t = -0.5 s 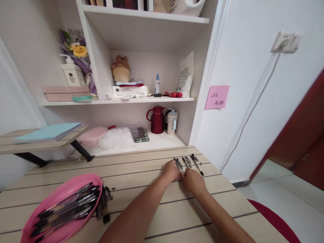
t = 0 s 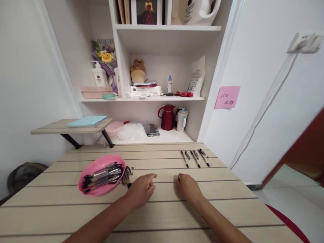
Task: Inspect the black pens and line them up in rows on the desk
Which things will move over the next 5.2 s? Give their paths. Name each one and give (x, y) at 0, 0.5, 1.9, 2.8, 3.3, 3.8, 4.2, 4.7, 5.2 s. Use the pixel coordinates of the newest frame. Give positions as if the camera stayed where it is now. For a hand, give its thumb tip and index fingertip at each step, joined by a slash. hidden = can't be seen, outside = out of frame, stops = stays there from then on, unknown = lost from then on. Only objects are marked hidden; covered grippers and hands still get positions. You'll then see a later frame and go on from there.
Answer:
black pen: (128, 177) (128, 177) (138, 170) (169, 160) stops
clear and black pen cap: (129, 171) (129, 171) (129, 171) (129, 171) (129, 171) (130, 172) (129, 171) (134, 167) (175, 155)
right hand: (178, 180)/(179, 182) (137, 184)/(137, 187) (147, 182)/(147, 187) (173, 167)/(175, 167) (163, 163)/(165, 165) (135, 170)/(134, 172) (131, 172)/(131, 172) (140, 168)/(138, 167) (177, 157)/(177, 157)

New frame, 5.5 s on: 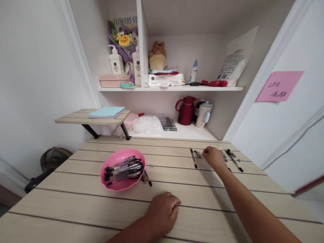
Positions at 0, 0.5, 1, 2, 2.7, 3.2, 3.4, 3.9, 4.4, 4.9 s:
left hand: (176, 210)/(182, 208) (177, 210)/(182, 208) (177, 211)/(182, 208) (177, 211)/(182, 208) (177, 211)/(182, 208) (176, 210)/(182, 208) (176, 210)/(181, 208) (177, 210)/(182, 206) (168, 224)/(170, 220) (157, 217)/(157, 218)
right hand: (206, 155)/(204, 155) (205, 160)/(204, 159) (205, 160)/(204, 158) (201, 158)/(202, 160) (203, 157)/(206, 159) (195, 165)/(195, 161) (200, 165)/(198, 161) (197, 163)/(198, 162) (149, 181)/(151, 180) (161, 184)/(159, 187)

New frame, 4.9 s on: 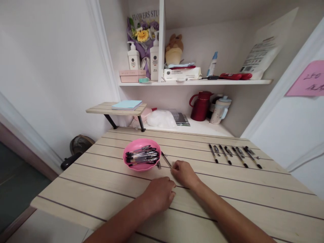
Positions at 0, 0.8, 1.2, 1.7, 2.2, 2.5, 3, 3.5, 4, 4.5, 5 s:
black pen: (168, 161) (204, 153) (202, 151) (206, 151) (206, 151) (206, 151) (206, 151) (206, 151) (206, 151) (202, 148) (200, 147)
clear and black pen cap: (159, 165) (159, 165) (159, 165) (159, 165) (159, 165) (160, 162) (177, 169) (203, 166) (211, 153) (203, 145) (204, 146)
left hand: (174, 193)/(173, 195) (168, 158)/(169, 158) (178, 162)/(182, 161) (193, 164)/(190, 160) (179, 181)/(178, 174) (177, 182)/(172, 168) (182, 174)/(178, 170) (204, 159)/(200, 160) (209, 150)/(207, 150) (201, 152)/(199, 148) (201, 151)/(197, 147)
right hand: (175, 170)/(174, 172) (209, 161)/(208, 164) (204, 159)/(205, 161) (195, 162)/(194, 166) (199, 174)/(197, 177) (199, 175)/(198, 179) (193, 183)/(193, 184) (209, 173)/(209, 174) (217, 157)/(215, 157) (207, 147)/(205, 145) (213, 153)/(213, 154)

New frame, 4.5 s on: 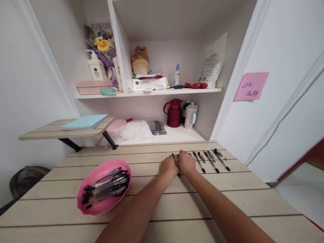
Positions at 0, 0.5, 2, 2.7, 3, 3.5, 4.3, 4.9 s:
left hand: (177, 166)/(174, 162) (176, 164)/(173, 160) (177, 159)/(175, 158) (180, 160)/(178, 160) (178, 158)/(176, 157) (118, 175)/(122, 170) (108, 195)/(105, 194) (194, 217)/(188, 218)
right hand: (182, 159)/(180, 157) (188, 165)/(188, 166) (181, 159)/(184, 160) (203, 160)/(204, 167) (210, 171)/(212, 179) (209, 209)/(214, 223) outside (185, 185)/(182, 188)

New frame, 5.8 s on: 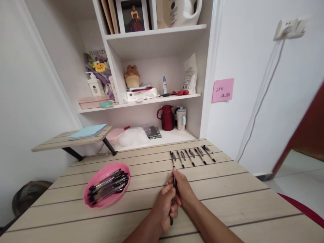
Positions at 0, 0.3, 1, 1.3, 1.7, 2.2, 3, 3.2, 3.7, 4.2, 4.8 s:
black pen: (173, 201) (175, 203) (171, 199) (170, 200) (170, 200) (170, 201) (170, 200) (168, 187) (159, 166) (160, 164) (159, 162)
clear and black pen cap: (175, 180) (180, 177) (178, 174) (177, 174) hidden hidden (184, 170) (187, 170) (186, 169) (184, 170) (181, 170)
left hand: (178, 187)/(177, 189) (179, 190)/(181, 192) (173, 184)/(175, 189) (172, 183)/(176, 189) (171, 183)/(175, 189) (171, 183)/(175, 190) (171, 185)/(176, 188) (169, 177)/(171, 177) (160, 157)/(159, 157) (161, 160)/(160, 157) (175, 171)/(174, 173)
right hand: (174, 168)/(171, 178) (184, 164)/(180, 168) (170, 173)/(173, 177) (170, 173)/(173, 177) (172, 173)/(171, 176) (170, 174)/(172, 179) (179, 168)/(179, 167) (183, 166)/(183, 165) (179, 168)/(180, 167) (177, 169)/(178, 170) (173, 171)/(175, 169)

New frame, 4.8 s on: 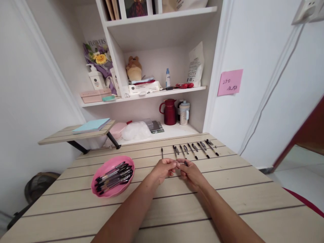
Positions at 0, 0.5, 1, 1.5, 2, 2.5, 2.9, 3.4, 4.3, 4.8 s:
clear and black pen cap: (185, 163) (175, 148) (172, 149) (169, 151) stops
left hand: (178, 164)/(177, 165) (172, 172)/(170, 173) (172, 172)/(171, 173) (172, 172)/(171, 173) (173, 171)/(171, 172) (168, 166)/(167, 168) (166, 165)/(167, 166) (168, 167)/(168, 167) stops
right hand: (177, 164)/(178, 162) (173, 151)/(175, 152) (169, 150)/(168, 148) (176, 158)/(177, 156) (179, 158)/(179, 158) (170, 171)/(171, 172) (175, 160)/(176, 163) (174, 156)/(175, 158) (169, 152)/(174, 154) (171, 152)/(175, 153)

